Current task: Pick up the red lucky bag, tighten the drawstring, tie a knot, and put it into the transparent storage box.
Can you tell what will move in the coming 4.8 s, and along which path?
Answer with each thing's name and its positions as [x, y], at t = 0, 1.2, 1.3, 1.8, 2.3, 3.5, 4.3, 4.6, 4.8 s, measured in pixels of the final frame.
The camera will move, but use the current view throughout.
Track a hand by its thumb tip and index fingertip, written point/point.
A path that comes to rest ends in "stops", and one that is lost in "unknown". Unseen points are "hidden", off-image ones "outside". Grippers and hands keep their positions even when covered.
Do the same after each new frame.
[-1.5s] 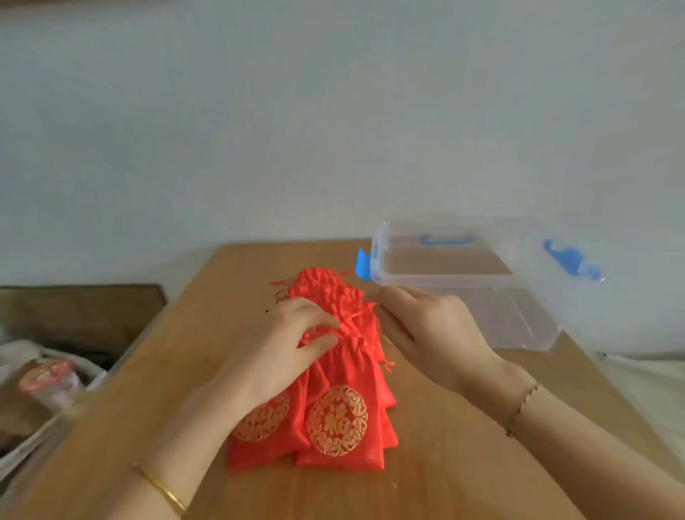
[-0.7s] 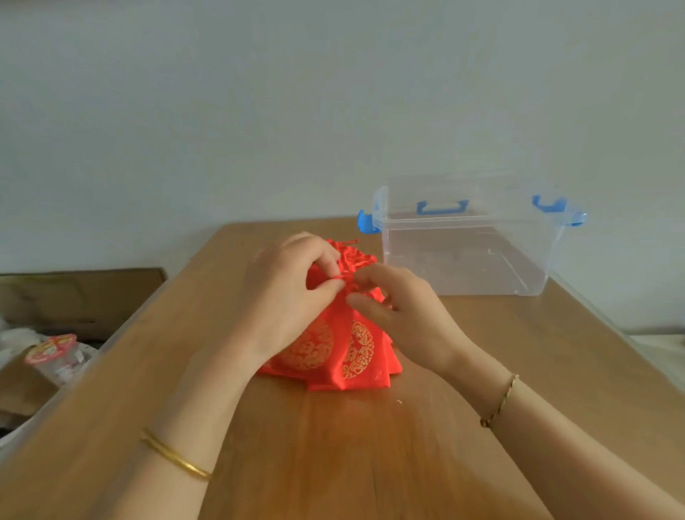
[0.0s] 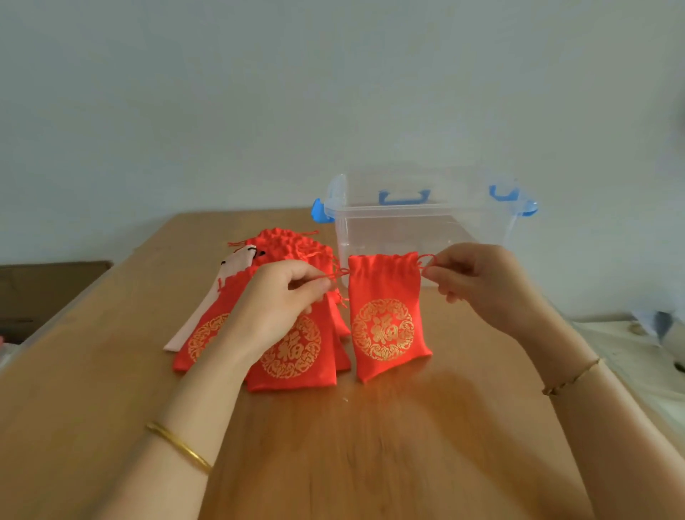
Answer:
red lucky bag with gold emblem: [385, 319] [375, 332] [373, 328] [375, 300] [387, 333] [393, 335] [386, 324] stops
left hand: [329, 279]/[335, 283] [393, 221]/[394, 229] [387, 219]/[396, 226] [388, 228]/[388, 223] [396, 220]/[420, 184] [415, 254]/[411, 261] [388, 233]/[389, 239] [384, 233]/[385, 231] [388, 250]/[379, 217]
right hand: [425, 270]/[427, 277] [410, 169]/[393, 202] [422, 186]/[397, 217] [419, 234]/[412, 258] [394, 234]/[376, 245] [421, 214]/[411, 241] [382, 257]/[394, 247] [390, 252]/[389, 253] [394, 248]/[392, 264]

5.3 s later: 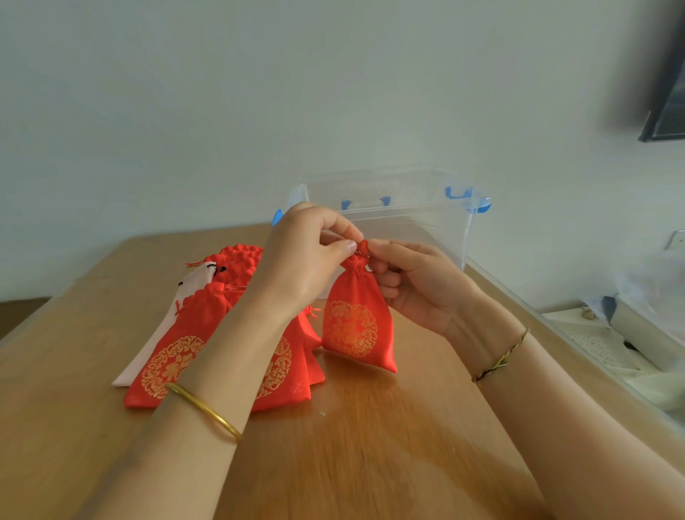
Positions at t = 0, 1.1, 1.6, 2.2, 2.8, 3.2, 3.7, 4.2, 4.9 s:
red lucky bag with gold emblem: [356, 317] [361, 248] [331, 215] [323, 257] stops
red lucky bag with gold emblem: [175, 357] [175, 357] [175, 357] [175, 357] [245, 335] [357, 323] [358, 323] [363, 307] [349, 300]
left hand: [352, 241]/[361, 235] [309, 208]/[307, 204] [320, 216]/[323, 211] [192, 278]/[213, 271] [243, 262]/[245, 239] [316, 287]/[319, 290] [297, 277]/[304, 283] [242, 246]/[251, 287] [361, 233]/[363, 243]
right hand: [363, 246]/[366, 256] [370, 229]/[366, 224] [344, 207]/[346, 199] [278, 245]/[257, 244] [268, 266]/[282, 283] [367, 261]/[365, 267] [392, 275]/[394, 286] [427, 251]/[435, 264] [346, 178]/[342, 213]

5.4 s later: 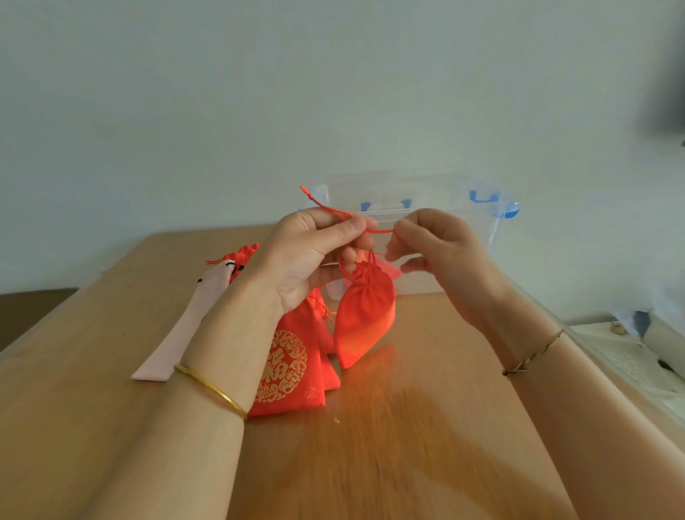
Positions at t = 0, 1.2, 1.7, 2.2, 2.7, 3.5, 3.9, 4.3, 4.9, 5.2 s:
red lucky bag with gold emblem: [365, 311] [381, 304] [371, 291] [394, 315] [390, 312] [380, 308] [384, 309] [380, 309] [369, 313] [357, 203]
left hand: [365, 225]/[376, 227] [376, 230]/[390, 214] [312, 192]/[319, 253] [387, 274]/[382, 277] [369, 257]/[368, 265] [346, 237]/[347, 232] [374, 262]/[379, 254] [349, 243]/[351, 244] [325, 239]/[331, 240] [290, 234]/[297, 228]
right hand: [392, 225]/[392, 245] [403, 235]/[401, 244] [408, 254]/[412, 264] [387, 233]/[382, 257] [372, 272]/[381, 267] [373, 269]/[374, 282] [375, 264]/[377, 269] [383, 262]/[386, 267] [381, 282]/[389, 290] [376, 190]/[387, 197]

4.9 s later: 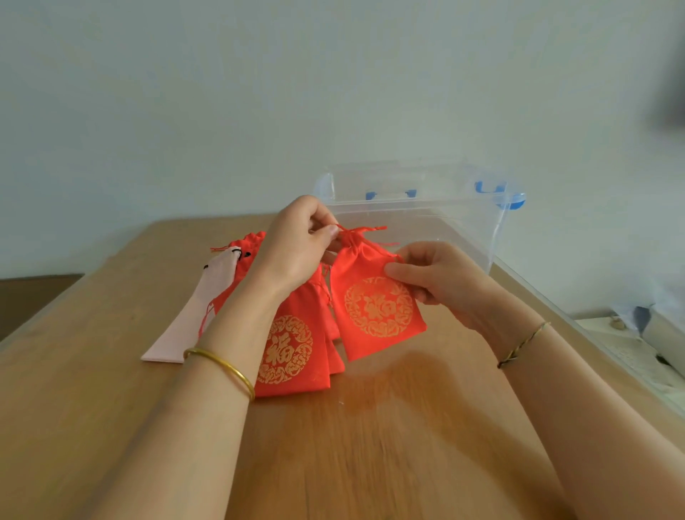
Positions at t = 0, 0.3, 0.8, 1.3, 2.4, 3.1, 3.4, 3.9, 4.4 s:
red lucky bag with gold emblem: [375, 298] [366, 193] [365, 250] stops
small plain red pouch: [223, 301] [223, 301] [223, 301] [223, 301] [398, 285] [405, 290] [396, 297] [393, 298] [379, 291]
left hand: [331, 226]/[337, 226] [296, 220]/[304, 214] [269, 238]/[280, 233] [225, 275]/[235, 258] [347, 268]/[356, 267] [337, 268]/[343, 270] [322, 255]/[330, 261] [319, 250]/[313, 261] [315, 192]/[320, 218]
right hand: [386, 269]/[394, 277] [384, 177]/[394, 184] [375, 195]/[380, 195] [290, 265]/[282, 276] [406, 257]/[398, 253] [426, 273]/[414, 263] [441, 279]/[431, 281] [442, 265]/[437, 271] [454, 248]/[453, 249]

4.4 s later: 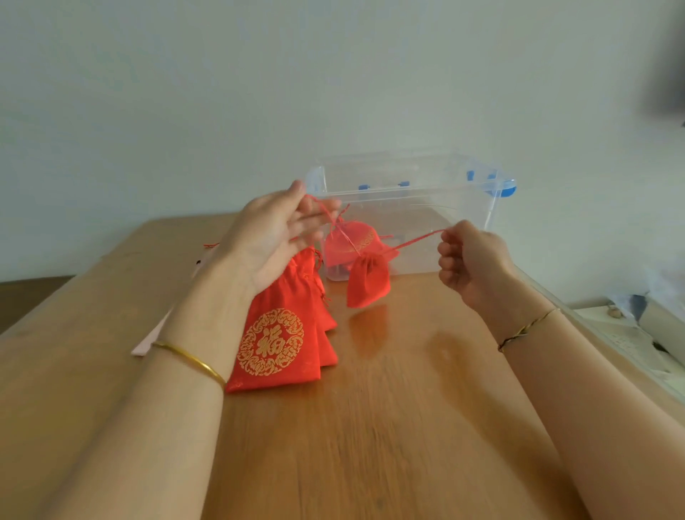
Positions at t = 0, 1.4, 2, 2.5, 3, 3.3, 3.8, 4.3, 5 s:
small plain red pouch: [369, 280] [357, 299] [378, 315] [372, 280] [375, 296] [388, 302] [378, 299] stops
left hand: [303, 182]/[308, 208] [374, 248]/[387, 234] [371, 240]/[387, 222] [339, 232]/[340, 251] [367, 245]/[369, 251] [381, 263]/[379, 270] [367, 252]/[366, 254] [356, 248]/[358, 245] [378, 261]/[381, 253]
right hand: [446, 236]/[444, 237] [395, 242]/[373, 246] [372, 250]/[358, 255] [411, 235]/[420, 248] [408, 230]/[407, 243] [407, 215]/[377, 241] [361, 272]/[371, 261] [368, 264]/[366, 271] [378, 257]/[381, 268]

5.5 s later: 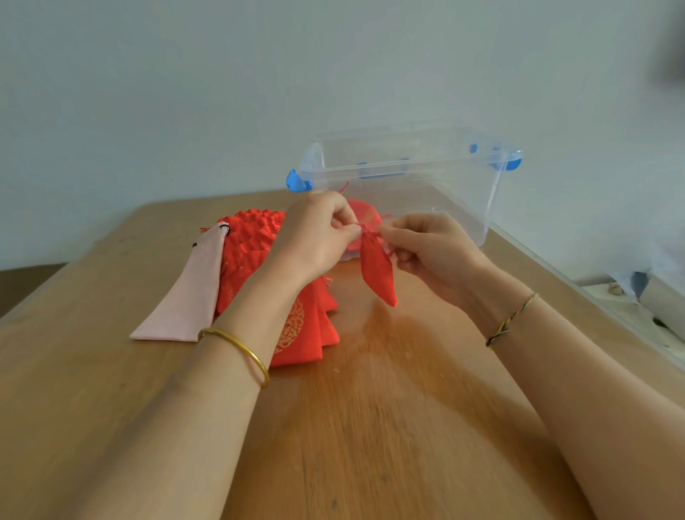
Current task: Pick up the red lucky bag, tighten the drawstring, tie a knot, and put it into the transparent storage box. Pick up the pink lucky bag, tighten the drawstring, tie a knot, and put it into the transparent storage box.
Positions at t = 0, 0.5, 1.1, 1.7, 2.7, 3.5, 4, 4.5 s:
small plain red pouch: [378, 269] [365, 260] [348, 146] [338, 210] hidden hidden hidden hidden
pink drawstring bag: [189, 291] [189, 291] [190, 285] [191, 280] [388, 260] [388, 289] [410, 318] [434, 364]
left hand: [355, 225]/[353, 225] [335, 210]/[340, 212] [233, 215]/[220, 210] [191, 211]/[184, 212] [357, 181]/[360, 192] [308, 215]/[308, 224] [371, 178]/[380, 187] [404, 258]/[399, 267]
right hand: [382, 232]/[385, 242] [373, 248]/[367, 253] [354, 130]/[363, 136] [341, 153]/[319, 145] [409, 193]/[401, 202] [473, 206]/[462, 213] [459, 230]/[455, 238] [421, 212]/[412, 211]

